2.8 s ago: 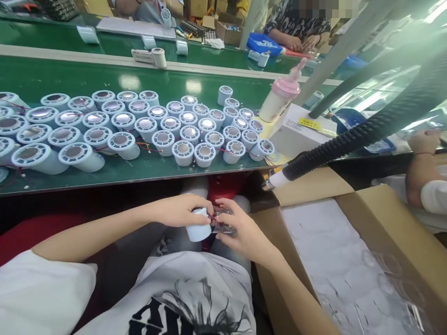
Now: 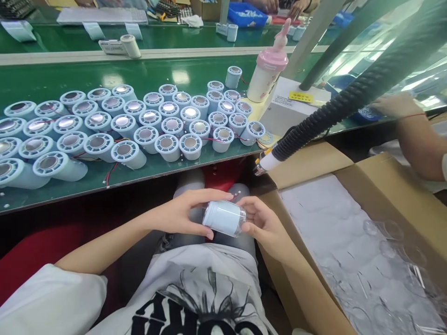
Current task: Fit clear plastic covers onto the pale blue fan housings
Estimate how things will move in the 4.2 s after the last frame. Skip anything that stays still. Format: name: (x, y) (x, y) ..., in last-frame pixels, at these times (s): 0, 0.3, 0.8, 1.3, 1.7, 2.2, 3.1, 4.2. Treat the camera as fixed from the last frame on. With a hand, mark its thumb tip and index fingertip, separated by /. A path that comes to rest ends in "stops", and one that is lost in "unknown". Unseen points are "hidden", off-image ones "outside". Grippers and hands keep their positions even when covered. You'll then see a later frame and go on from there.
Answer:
pale blue fan housing: (222, 218) (220, 217) outside outside outside outside outside hidden
clear plastic cover: (228, 220) (227, 219) (239, 208) (248, 200) (249, 206) (200, 195) (205, 210) (248, 193)
pale blue fan housing: (128, 154) (128, 154) (128, 154) (128, 154) (106, 153) (179, 223) (201, 208) (243, 191)
left hand: (213, 240)/(234, 197) (213, 238)/(230, 199) outside (89, 158)/(115, 146) (102, 168)/(108, 151) (188, 212)/(190, 215) (201, 220)/(210, 189) (235, 204)/(244, 177)

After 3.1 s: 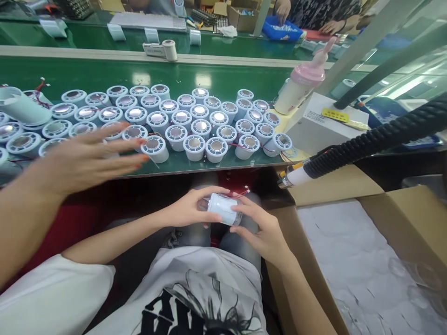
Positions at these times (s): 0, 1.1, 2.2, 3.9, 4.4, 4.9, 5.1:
clear plastic cover: (228, 211) (268, 202) (253, 230) hidden (218, 78) stops
pale blue fan housing: (223, 208) (264, 199) (248, 227) hidden (218, 75) stops
pale blue fan housing: (155, 148) (155, 148) (155, 148) (155, 148) (155, 148) (146, 174) (187, 216)
clear plastic cover: hidden hidden hidden hidden hidden (250, 231) (223, 209)
left hand: (222, 220)/(231, 192) (255, 211)/(265, 186) (230, 247)/(262, 212) unknown
right hand: (233, 227)/(231, 208) (267, 219)/(274, 200) (274, 215)/(253, 225) (347, 289)/(343, 307) unknown

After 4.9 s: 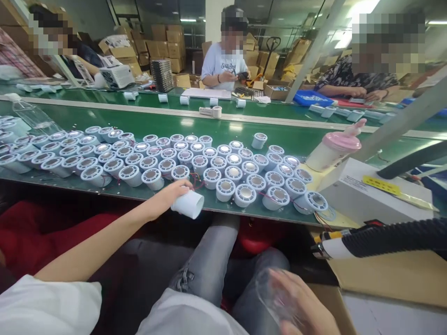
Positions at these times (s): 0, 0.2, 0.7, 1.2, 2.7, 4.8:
pale blue fan housing: (188, 204) (214, 254) (256, 261) (266, 264) (267, 278) hidden
clear plastic cover: (278, 298) (250, 258) (262, 270) (266, 268) (270, 284) hidden
left hand: (193, 189)/(192, 194) (229, 234)/(226, 247) (257, 291)/(268, 252) (265, 286)/(278, 252) (253, 298)/(283, 260) unknown
right hand: (282, 320)/(269, 278) (242, 273)/(237, 245) (278, 269)/(274, 287) (277, 287)/(277, 268) (292, 267)/(279, 278) outside

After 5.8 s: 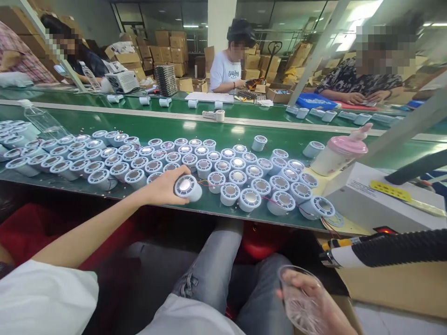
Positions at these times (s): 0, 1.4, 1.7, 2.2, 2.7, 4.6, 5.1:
pale blue fan housing: (187, 187) (264, 267) (263, 262) (265, 272) (265, 274) hidden hidden
clear plastic cover: (302, 300) (269, 270) (268, 267) (270, 277) (271, 279) hidden (243, 287)
pale blue fan housing: (164, 180) (164, 180) (164, 180) (164, 180) (164, 180) (155, 187) (178, 246)
left hand: (189, 199)/(193, 180) (258, 287)/(274, 253) (260, 276)/(272, 246) (253, 294)/(278, 252) (251, 297)/(279, 256) (164, 198)/(155, 187) (186, 221)/(186, 236)
right hand: (316, 301)/(285, 284) (281, 266)/(282, 276) (275, 290)/(274, 264) (279, 299)/(281, 266) (284, 291)/(281, 267) unknown

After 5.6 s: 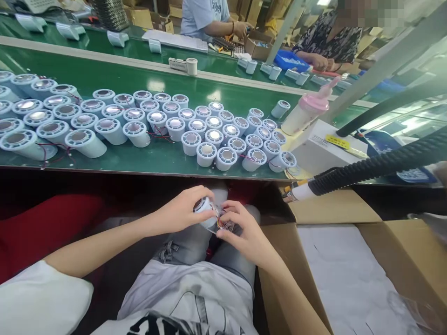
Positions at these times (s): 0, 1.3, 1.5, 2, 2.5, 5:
clear plastic cover: (218, 221) (218, 227) (221, 228) (221, 228) (222, 232) (255, 105)
pale blue fan housing: (206, 211) (214, 226) (216, 226) (216, 227) (217, 231) (255, 103)
left hand: (215, 215)/(216, 206) (210, 247)/(227, 206) (210, 248)/(229, 206) (208, 249)/(228, 208) (207, 252)/(229, 216) (139, 146)/(132, 136)
right hand: (219, 228)/(218, 227) (226, 240)/(228, 217) (232, 234)/(230, 216) (234, 216)/(228, 218) (230, 210)/(218, 238) unknown

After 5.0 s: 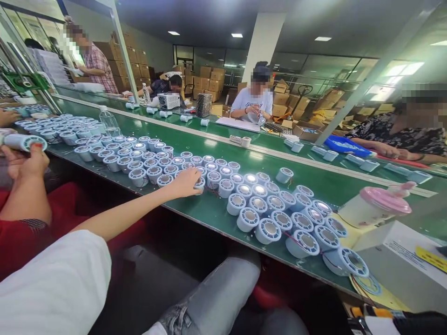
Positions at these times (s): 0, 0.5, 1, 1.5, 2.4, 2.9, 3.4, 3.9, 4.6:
pale blue fan housing: (198, 183) (186, 207) (234, 278) (264, 295) (272, 311) (275, 319) (275, 320) (286, 314) (354, 325)
clear plastic cover: hidden hidden outside (272, 310) (273, 318) (277, 327) (276, 329) (285, 323) (338, 325)
left hand: (202, 192)/(199, 184) (192, 189)/(193, 198) (244, 257)/(239, 272) (265, 327)/(270, 285) outside/(283, 291) outside/(286, 300) outside/(285, 301) (266, 329)/(289, 286) (333, 324)/(346, 303)

